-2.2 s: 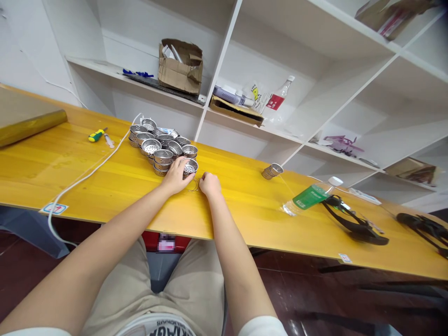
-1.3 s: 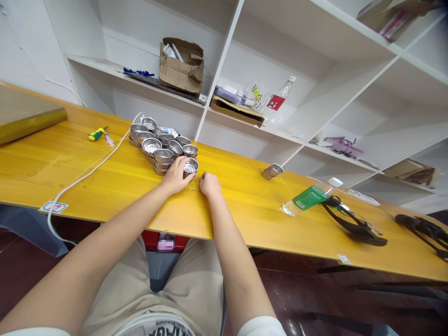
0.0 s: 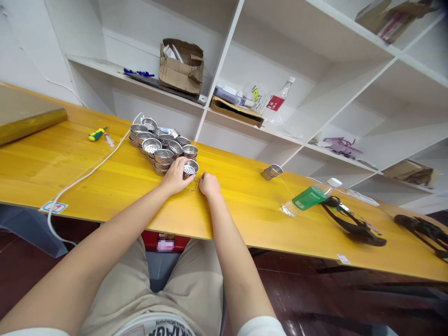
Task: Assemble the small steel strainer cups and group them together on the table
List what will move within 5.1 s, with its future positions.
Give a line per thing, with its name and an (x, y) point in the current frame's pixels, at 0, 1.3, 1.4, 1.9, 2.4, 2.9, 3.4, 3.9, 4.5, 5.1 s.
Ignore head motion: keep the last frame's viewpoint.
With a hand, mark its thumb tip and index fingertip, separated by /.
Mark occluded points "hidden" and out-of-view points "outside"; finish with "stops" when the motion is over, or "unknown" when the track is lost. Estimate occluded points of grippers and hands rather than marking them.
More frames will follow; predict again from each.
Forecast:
right hand: (202, 179)/(201, 179) (208, 169)/(205, 168) (206, 169)/(204, 168) (211, 158)/(211, 163) (201, 161)/(203, 164) (201, 162)/(202, 167) (200, 165)/(204, 170) (200, 163)/(202, 168) (199, 162)/(203, 164) (198, 165)/(206, 169)

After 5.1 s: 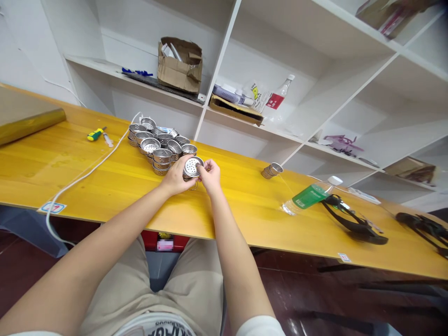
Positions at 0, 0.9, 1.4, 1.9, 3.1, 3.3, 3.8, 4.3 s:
small steel strainer cup: (193, 167) (190, 168) (191, 169) (193, 168) (207, 159) (209, 160) (197, 169) (198, 168)
left hand: (197, 178)/(195, 157) (187, 172)/(192, 161) (185, 169)/(191, 158) (187, 167)/(188, 166) (192, 174)/(193, 159) (192, 178)/(191, 163) (191, 179)/(189, 170) (191, 179)/(187, 171)
right hand: (197, 164)/(205, 168) (192, 166)/(201, 174) (198, 167)/(203, 173) (200, 167)/(204, 173) (211, 161)/(215, 166) (214, 161)/(216, 167) (206, 167)/(203, 173) (195, 183)/(200, 183)

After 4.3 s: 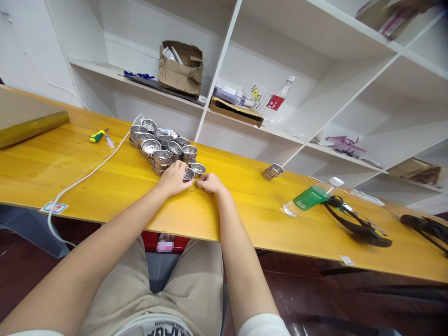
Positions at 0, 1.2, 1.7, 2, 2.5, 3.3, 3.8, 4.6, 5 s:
small steel strainer cup: (188, 175) (189, 174) (189, 172) (189, 171) (189, 173) (192, 177) (193, 179) (206, 164) (199, 166)
left hand: (192, 180)/(188, 172) (191, 180)/(190, 166) (191, 178)/(191, 163) (189, 178)/(192, 161) (190, 180)/(193, 165) (192, 187)/(198, 167) (193, 189)/(199, 166) (194, 181)/(194, 164) (190, 184)/(191, 171)
right hand: (196, 184)/(201, 185) (198, 184)/(202, 188) (203, 172)/(204, 171) (209, 162)/(210, 166) (198, 161)/(202, 171) (195, 165)/(203, 175) (193, 168)/(203, 176) (207, 161)/(215, 167) (210, 165)/(210, 168)

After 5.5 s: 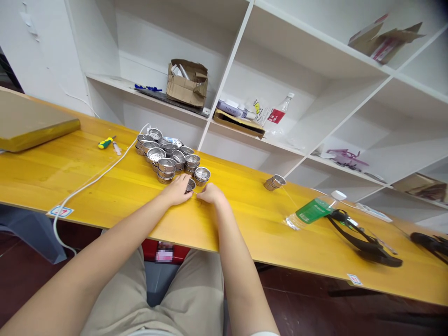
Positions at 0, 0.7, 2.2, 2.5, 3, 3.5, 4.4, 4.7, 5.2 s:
small steel strainer cup: (202, 175) (202, 175) (202, 175) (202, 175) (202, 175) (202, 175) (202, 175) (199, 180) (194, 181)
small steel strainer cup: (190, 186) (190, 185) (192, 184) (195, 184) (195, 184) (197, 183) (207, 172) (207, 173) (200, 176)
left hand: (192, 192)/(194, 178) (193, 192)/(192, 176) (193, 194)/(195, 177) (194, 193)/(199, 173) (196, 192)/(200, 172) (196, 191)/(200, 171) (198, 188)/(199, 171) (199, 186)/(200, 172) (194, 185)/(194, 178)
right hand: (196, 196)/(201, 196) (196, 198)/(201, 192) (199, 173)/(200, 179) (200, 176)/(202, 181) (199, 176)/(202, 182) (199, 174)/(203, 181) (211, 171)/(213, 178) (212, 170)/(212, 175) (206, 172)/(206, 179)

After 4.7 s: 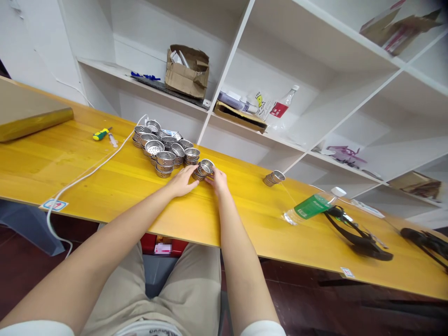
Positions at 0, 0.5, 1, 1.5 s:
small steel strainer cup: (206, 167) (199, 170) (189, 164) (184, 161)
left hand: (198, 181)/(199, 166) (193, 180)/(193, 172) (185, 173)/(184, 171) (183, 173)/(183, 174)
right hand: (211, 164)/(211, 169) (205, 167)/(205, 174) (197, 162)/(197, 170) (189, 166)/(191, 168)

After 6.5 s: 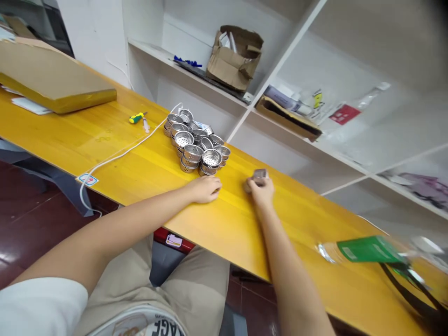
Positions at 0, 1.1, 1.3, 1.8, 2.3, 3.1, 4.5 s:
stacked steel strainer cups: hidden (257, 173) (259, 174) (255, 177) (249, 172) (234, 167) (250, 176)
small steel strainer cup: hidden (229, 180) (233, 178) (232, 174) (231, 167) (223, 177) (226, 186)
left hand: (217, 193)/(218, 193) (233, 189)/(234, 170) (231, 186)/(236, 173) (232, 195)/(234, 192) (234, 176)/(235, 181) (237, 173)/(230, 172) (239, 183)/(232, 184)

